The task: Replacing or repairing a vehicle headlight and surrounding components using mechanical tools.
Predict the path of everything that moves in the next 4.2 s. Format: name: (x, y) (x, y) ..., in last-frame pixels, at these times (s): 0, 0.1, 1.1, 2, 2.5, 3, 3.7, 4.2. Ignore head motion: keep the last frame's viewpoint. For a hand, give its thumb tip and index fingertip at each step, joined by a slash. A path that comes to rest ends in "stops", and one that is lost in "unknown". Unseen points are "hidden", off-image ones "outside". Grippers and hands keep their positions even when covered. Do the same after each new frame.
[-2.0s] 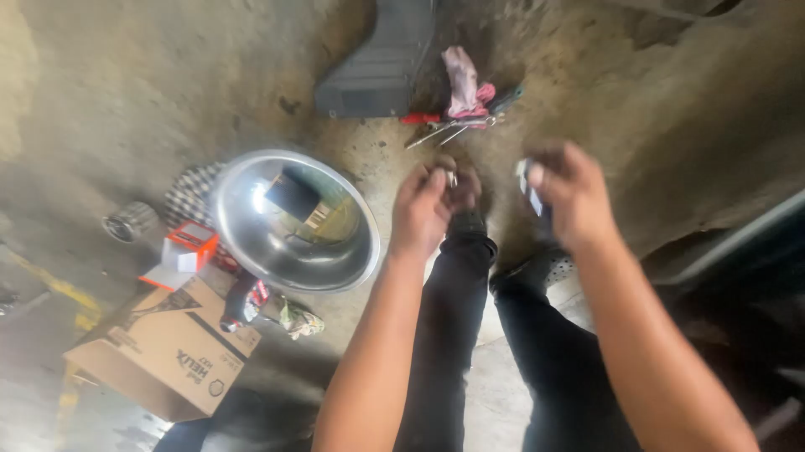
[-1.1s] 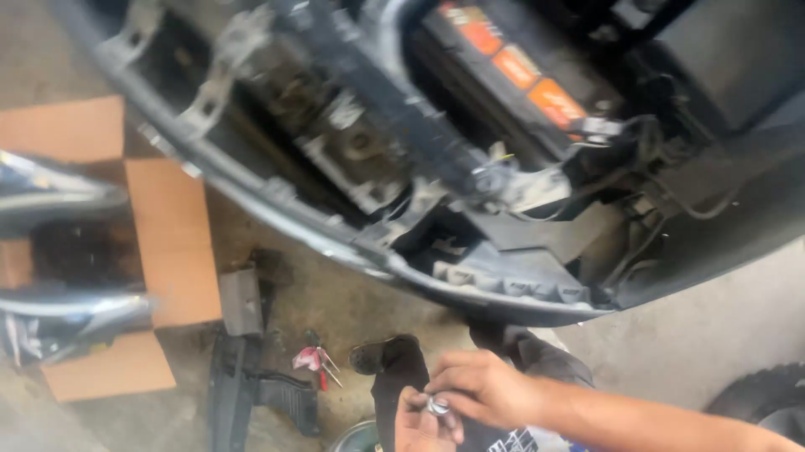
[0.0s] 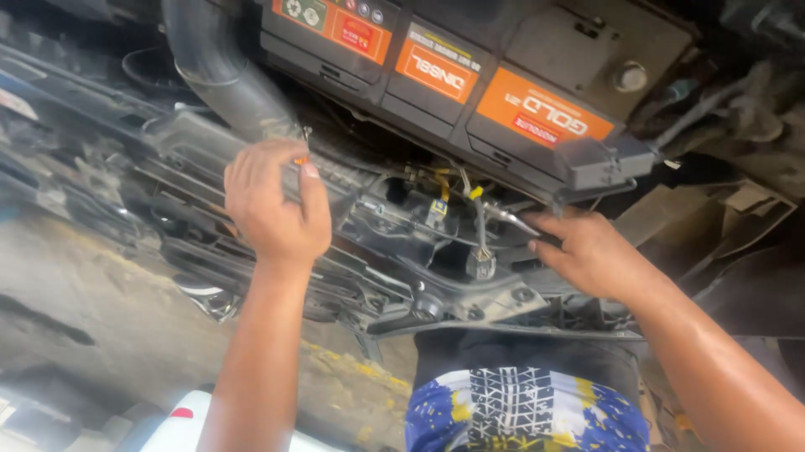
chrome ratchet wrench: (518, 223) (513, 222) (517, 235) (546, 234) (593, 266) (442, 184) (234, 282) hidden
chrome socket: hidden hidden (476, 229) (509, 220) (479, 192) (421, 139) hidden hidden
left hand: (307, 165)/(303, 150) (308, 168)/(303, 154) (317, 163)/(314, 153) (310, 165)/(309, 157) (313, 169)/(314, 161) (312, 184)/(241, 136) (254, 254)/(225, 238) (324, 312)/(294, 303)
right hand: (535, 246)/(529, 217) (526, 245)/(521, 217) (524, 249)/(517, 231) (548, 257)/(552, 240) (580, 280)/(587, 267) (475, 232)/(455, 182) (275, 325)/(185, 310) (348, 381)/(327, 363)

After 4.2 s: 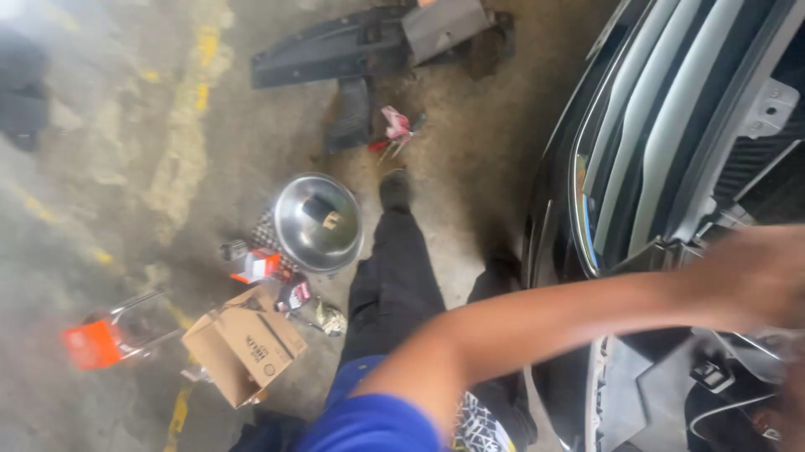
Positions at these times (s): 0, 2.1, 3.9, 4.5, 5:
chrome ratchet wrench: hidden (344, 202) hidden outside outside
pink rag: (398, 123) (353, 96) (384, 142) stops
left hand: (760, 267)/(791, 231) (347, 196)/(354, 196) (411, 309)/(421, 303) outside outside
right hand: (694, 312)/(713, 280) (365, 96)/(364, 91) (505, 228)/(499, 213) outside outside

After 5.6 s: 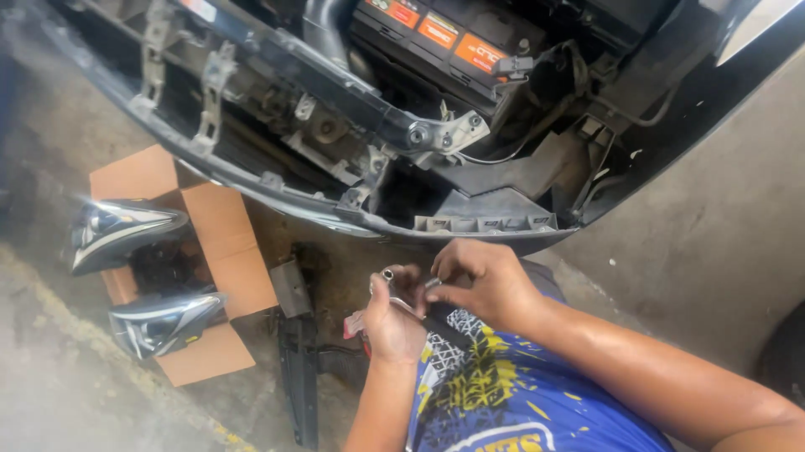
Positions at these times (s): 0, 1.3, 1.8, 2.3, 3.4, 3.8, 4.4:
chrome ratchet wrench: (402, 305) (453, 132) (454, 125) (452, 136) (450, 143) (452, 123) (445, 132)
chrome socket: (431, 285) (375, 64) (375, 63) (372, 62) (369, 62) (344, 49) (308, 31)
chrome socket: (387, 274) hidden hidden hidden (428, 143) (427, 138) (425, 129)
left hand: (370, 279)/(398, 268) (387, 64)/(385, 60) (386, 63)/(384, 58) (384, 61)/(383, 56) (378, 62)/(379, 56) (380, 66)/(377, 64) (314, 29)/(312, 23)
right hand: (432, 293)/(443, 276) (469, 144)/(470, 134) (471, 143)/(466, 123) (477, 150)/(463, 134) (457, 146)/(461, 145) (470, 137)/(455, 124) (458, 141)/(448, 136)

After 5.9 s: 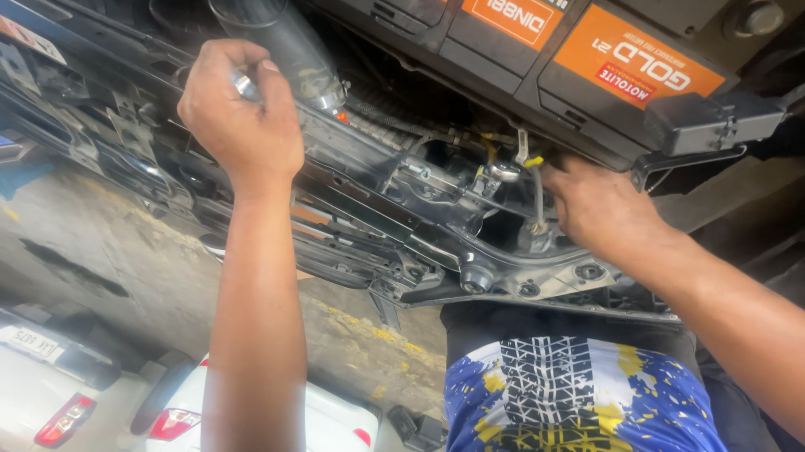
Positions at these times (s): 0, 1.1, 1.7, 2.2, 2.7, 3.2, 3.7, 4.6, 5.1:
chrome ratchet wrench: (518, 175) (518, 178) (528, 203) (526, 179) (527, 199) (531, 183) (558, 155) (507, 186) (500, 175)
chrome socket: (243, 85) (247, 88) (209, 95) (242, 94) (240, 84) hidden hidden hidden hidden
left hand: (268, 69)/(261, 65) (265, 78)/(265, 71) (221, 80)/(204, 63) (258, 71)/(254, 73) (261, 63)/(253, 66) (259, 63)/(249, 64) (264, 56)/(249, 39) (251, 69)/(230, 39) (245, 69)/(234, 73)
right hand: (559, 195)/(545, 179) (562, 209)/(547, 187) (544, 234)/(555, 215) (553, 209)/(548, 186) (544, 233)/(535, 195) (556, 211)/(556, 199) (566, 169)/(569, 156) (492, 191)/(506, 187) (495, 187)/(512, 168)

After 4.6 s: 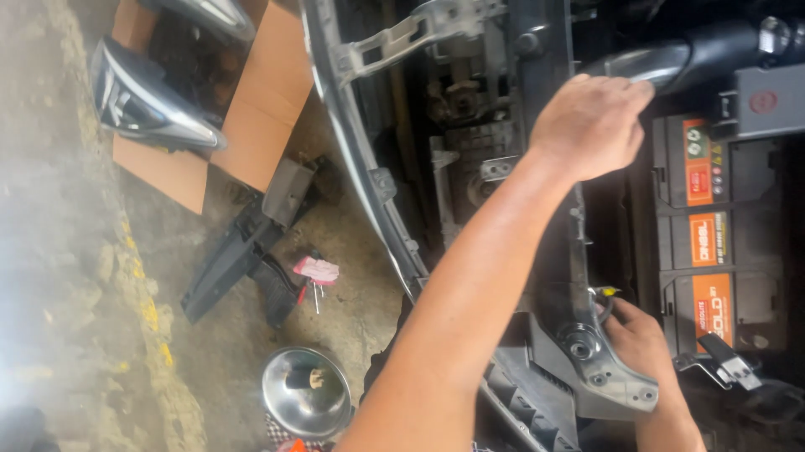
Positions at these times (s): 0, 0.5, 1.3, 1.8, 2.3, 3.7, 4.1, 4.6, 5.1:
chrome ratchet wrench: (600, 309) (596, 299) (588, 301) (591, 303) (584, 303) stops
left hand: (633, 118)/(643, 96) (648, 119)/(649, 115) (646, 120)/(647, 115) (646, 118)/(649, 114) (649, 120)/(651, 118) (618, 119)/(624, 118) stops
right hand: (595, 304)/(588, 308) (595, 303)/(597, 301) (585, 297)/(590, 315) (592, 297)/(590, 300) (587, 304)/(591, 311) (570, 301)/(571, 314) (579, 309)/(571, 307) (572, 299)/(572, 315) (569, 300)/(572, 318)

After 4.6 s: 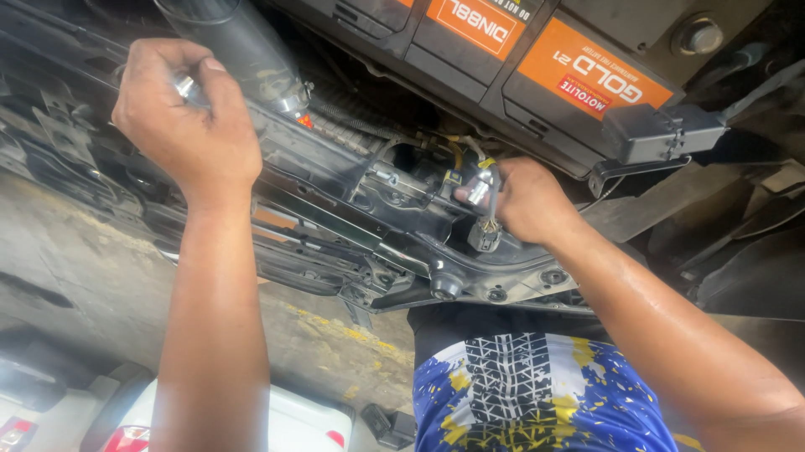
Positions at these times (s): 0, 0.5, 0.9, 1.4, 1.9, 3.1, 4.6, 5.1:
left hand: (210, 79)/(209, 74) (208, 77)/(207, 72) (187, 59)/(189, 39) (196, 57)/(200, 48) (319, 106)/(324, 95) (456, 180)/(441, 171) (441, 166)/(436, 173) (444, 168)/(434, 174)

